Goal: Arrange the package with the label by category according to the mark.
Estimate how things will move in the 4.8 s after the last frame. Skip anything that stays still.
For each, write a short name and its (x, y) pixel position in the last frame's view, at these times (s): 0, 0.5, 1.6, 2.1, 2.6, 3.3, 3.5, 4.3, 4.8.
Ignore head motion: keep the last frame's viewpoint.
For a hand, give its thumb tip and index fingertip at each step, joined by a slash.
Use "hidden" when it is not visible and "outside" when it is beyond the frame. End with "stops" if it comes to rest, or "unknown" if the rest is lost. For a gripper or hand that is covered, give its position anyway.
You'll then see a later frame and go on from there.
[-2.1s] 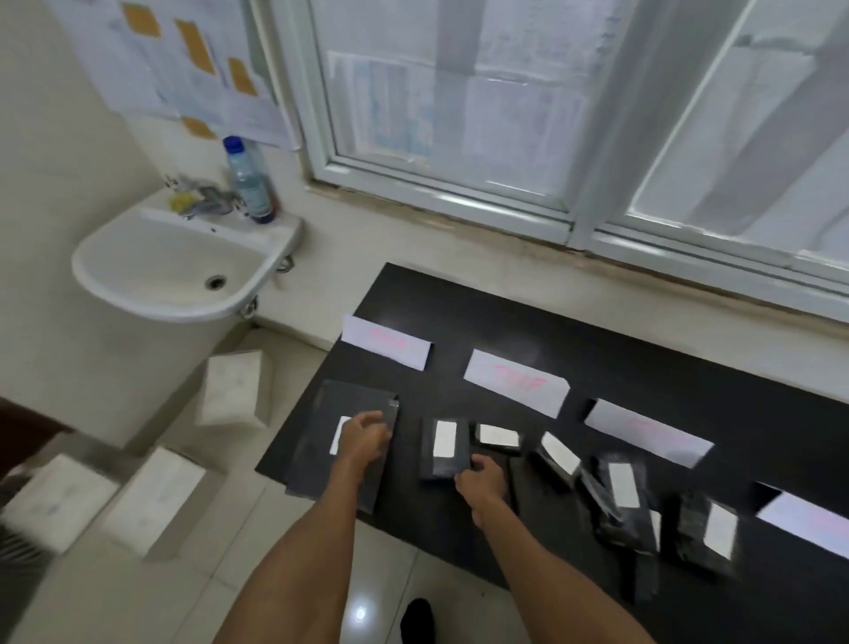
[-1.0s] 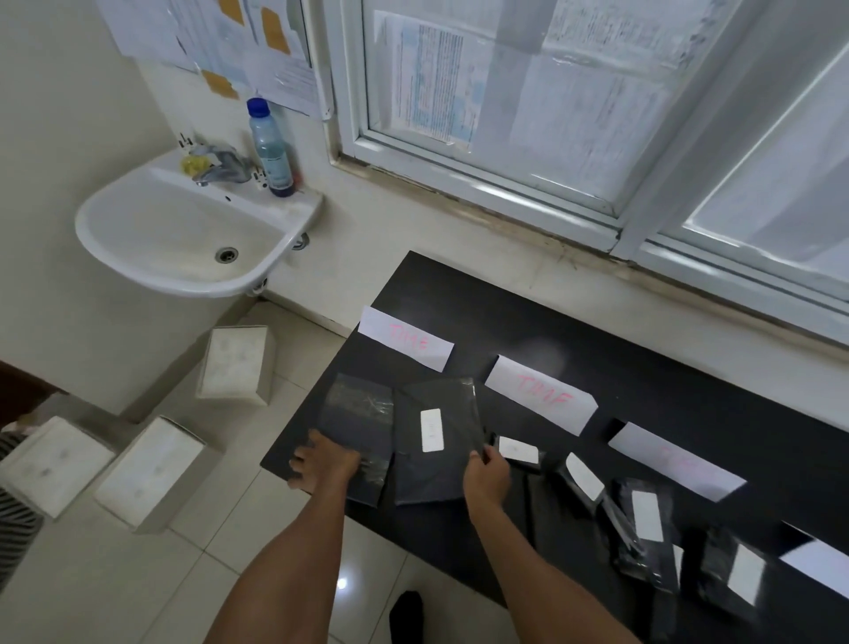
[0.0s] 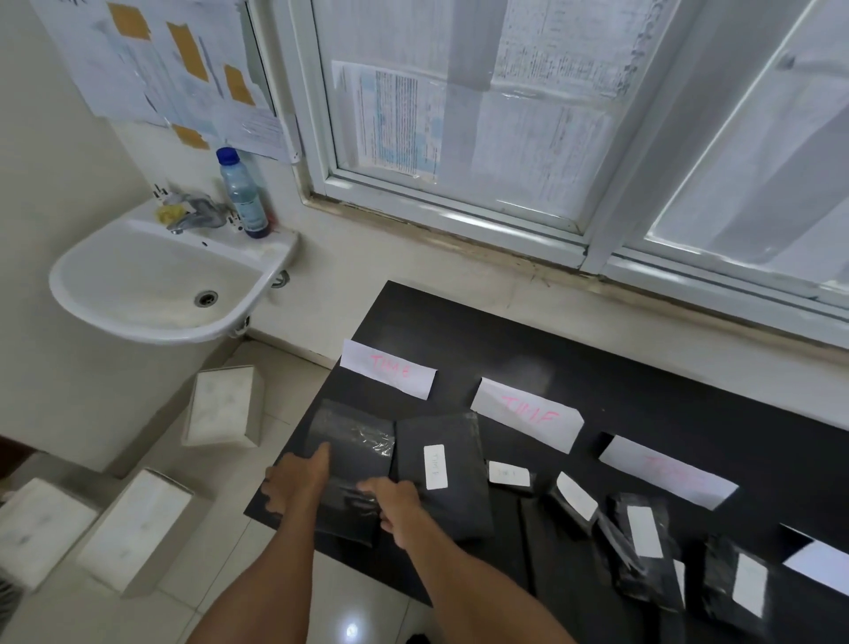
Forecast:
flat black package with shiny tape: (345, 471) (373, 453) outside outside outside outside outside (605, 510) (444, 507)
white label sticker: hidden hidden outside outside outside outside (842, 576) (579, 481) (436, 490)
left hand: (327, 447)/(297, 470) (345, 408)/(316, 439) outside outside outside (840, 601)/outside (816, 577)/(828, 583) (558, 491)/(564, 486) (405, 495)/(407, 499)
right hand: (355, 485)/(373, 495) (401, 487)/(405, 493) outside outside outside outside (810, 634)/(841, 597) (574, 528)/(600, 492) (470, 585)/(457, 526)

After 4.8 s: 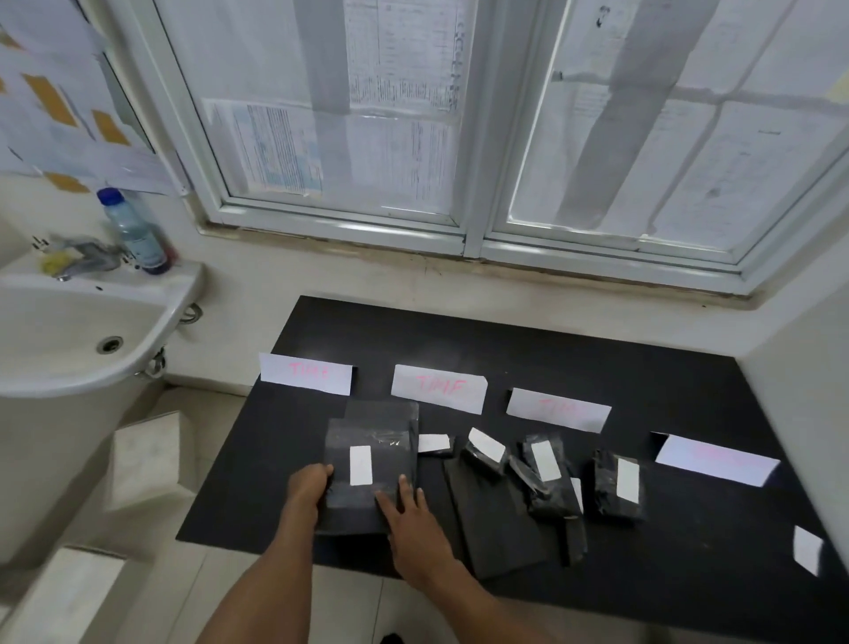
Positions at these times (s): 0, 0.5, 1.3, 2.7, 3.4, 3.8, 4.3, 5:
flat black package with shiny tape: (366, 475) (354, 480) (362, 458) stops
smooth flat black package: (494, 518) (489, 509) (478, 519) (768, 507) (774, 482) (780, 464) (653, 440) (539, 446)
white label sticker: (807, 550) (807, 550) (807, 550) (808, 550) (847, 479) (747, 451) (639, 424) (531, 428)
left hand: (330, 475)/(334, 480) (388, 442)/(389, 442) (461, 479)/(449, 478) (746, 476)/(748, 485) (757, 449)/(742, 454) (788, 443)/(765, 442) (652, 465)/(640, 433) (534, 420)/(530, 433)
right hand: (396, 536)/(379, 488) (494, 536)/(523, 518) (548, 513)/(553, 533) (837, 555)/(846, 535) outside (785, 447)/(800, 429) (667, 409)/(715, 393) (552, 400)/(607, 371)

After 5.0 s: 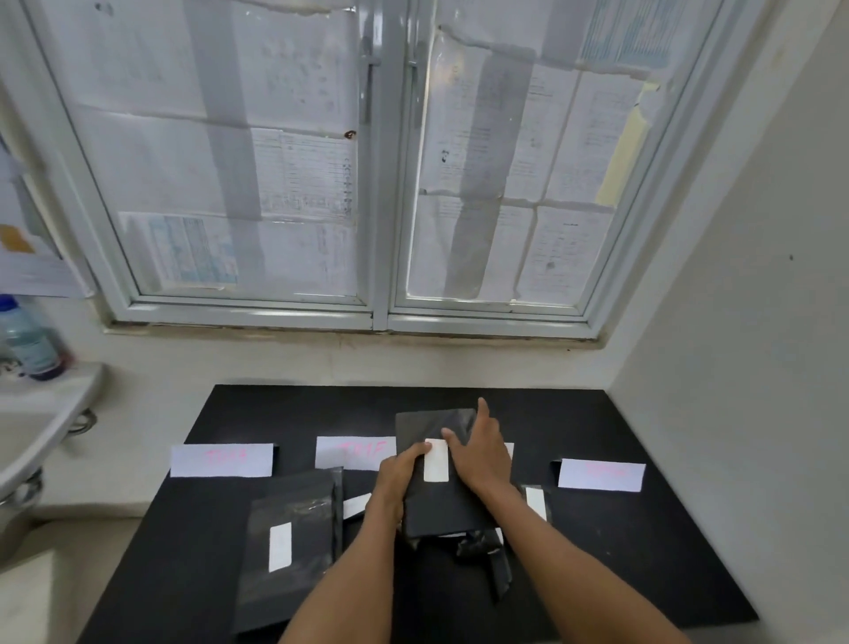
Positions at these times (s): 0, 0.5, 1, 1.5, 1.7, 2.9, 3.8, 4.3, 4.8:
smooth flat black package: (442, 471) (373, 483) (395, 503) (437, 510) (440, 510) (553, 418) (577, 414) (569, 407) (570, 402)
white label sticker: (435, 459) (365, 480) (393, 496) (442, 501) (443, 501) (558, 414) (581, 411) (572, 405) (572, 402)
left hand: (433, 448)/(434, 463) (349, 474)/(364, 483) (382, 512)/(384, 503) (402, 523)/(380, 534) (402, 498)/(386, 504) (528, 387)/(534, 415) (570, 381)/(562, 409) (561, 377)/(555, 403) (563, 369)/(561, 391)
right hand: (445, 429)/(484, 399) (368, 552)/(370, 503) (448, 505)/(439, 517) (490, 508)/(493, 509) (487, 496)/(490, 498) (598, 408)/(595, 412) (608, 399)/(608, 404) (599, 390)/(602, 394) (587, 383)/(595, 383)

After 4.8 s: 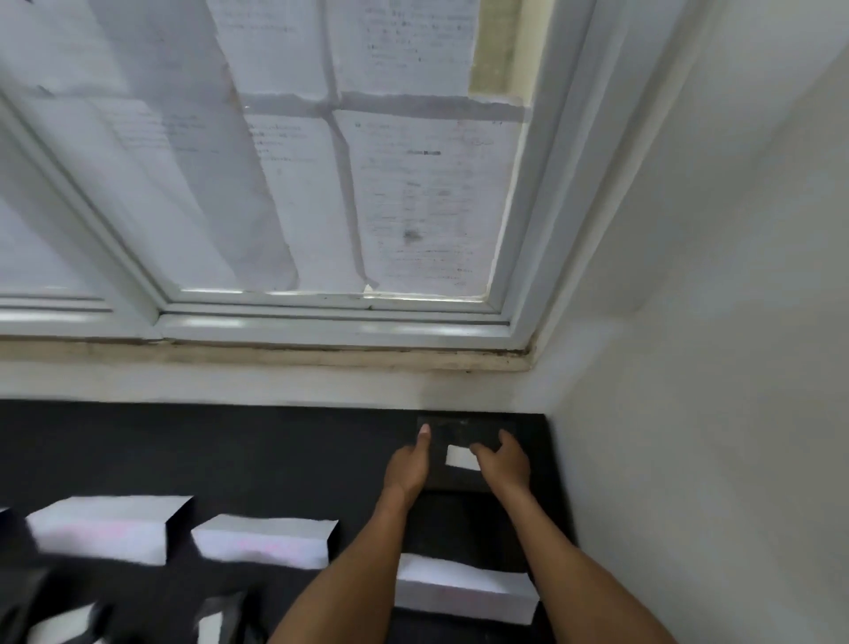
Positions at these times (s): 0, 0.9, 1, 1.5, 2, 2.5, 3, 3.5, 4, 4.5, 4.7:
small black box package with label: outside outside outside outside outside outside (107, 589) (324, 531) (460, 445) (464, 433) (466, 438)
left hand: (428, 425)/(434, 450) (16, 615)/(72, 633) (15, 632)/(78, 642) outside outside outside/(9, 627) (22, 587)/(57, 583) (274, 546)/(282, 530) (440, 450)/(434, 436) (447, 437)/(445, 431) (450, 441)/(444, 426)
right hand: (474, 446)/(501, 434) outside/(115, 636) outside outside outside outside (99, 615)/(110, 598) (326, 558)/(336, 547) (487, 459)/(477, 447) (485, 431)/(486, 432) (491, 439)/(494, 428)

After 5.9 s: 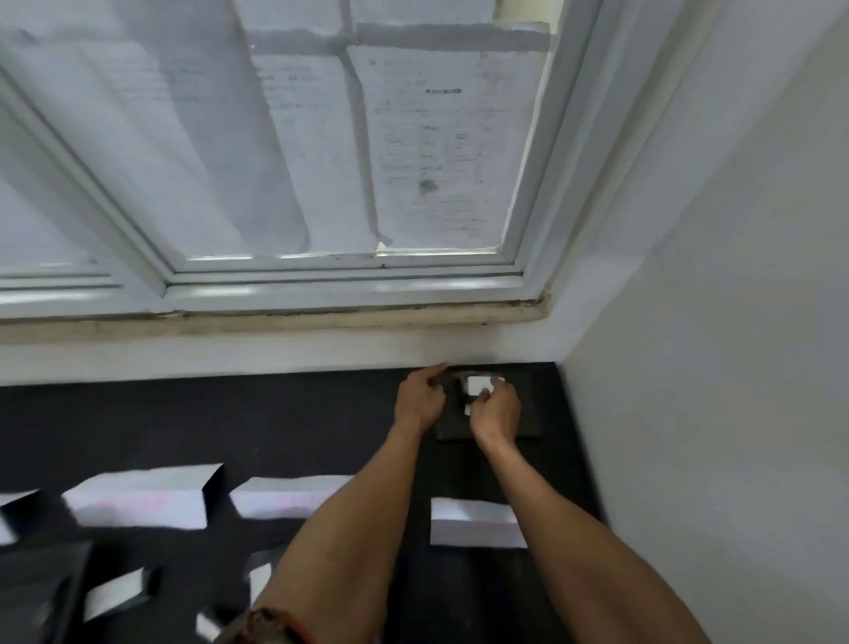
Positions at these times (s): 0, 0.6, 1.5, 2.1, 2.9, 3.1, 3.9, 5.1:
slim small black package with label: (208, 625) (208, 625) (192, 620) (146, 593) (104, 582) (92, 572) outside outside
left hand: (435, 391)/(445, 368) (156, 573)/(186, 538) outside/(140, 637) outside/(75, 619) (15, 637)/(39, 602) outside/(21, 597) outside outside
right hand: (490, 389)/(495, 379) (239, 542)/(254, 515) outside/(163, 638) outside/(118, 611) outside/(68, 610) (40, 638)/(62, 602) outside outside

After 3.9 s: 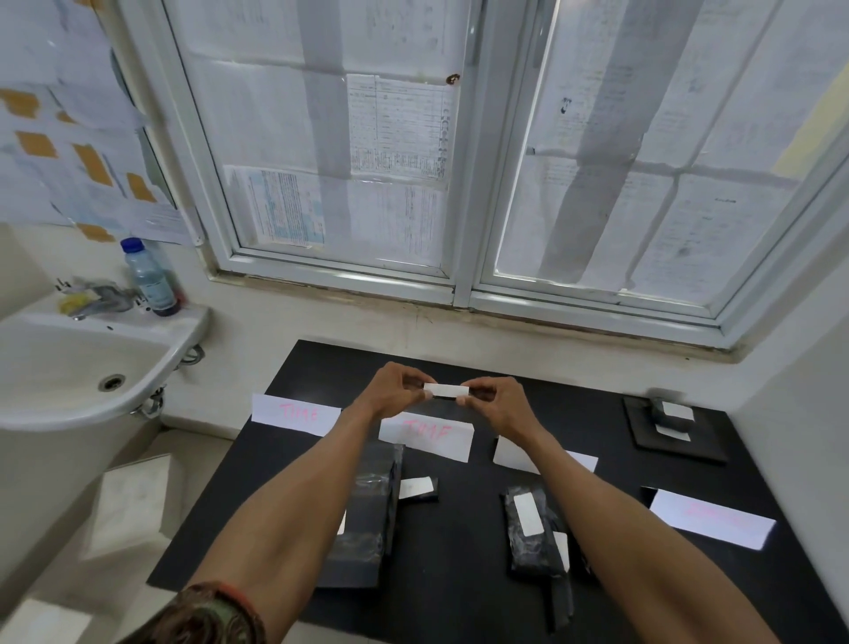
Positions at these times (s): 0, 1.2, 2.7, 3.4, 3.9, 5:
flat black package with shiny tape: (356, 527) (356, 527) (356, 527) (344, 525) (343, 528) (340, 475)
white label sticker: (341, 523) (341, 523) (341, 523) (341, 523) (336, 518) (335, 474)
slim small black package with label: (446, 390) (400, 379) (311, 371) (314, 379) stops
left hand: (429, 397)/(436, 387) (387, 383)/(389, 375) (292, 364)/(301, 348) (332, 503)/(312, 467) (332, 489)/(307, 491) (324, 447)/(311, 456)
right hand: (459, 402)/(458, 389) (418, 384)/(414, 375) (331, 381)/(346, 364) (339, 519)/(342, 511) (350, 522)/(361, 503) (352, 463)/(402, 460)

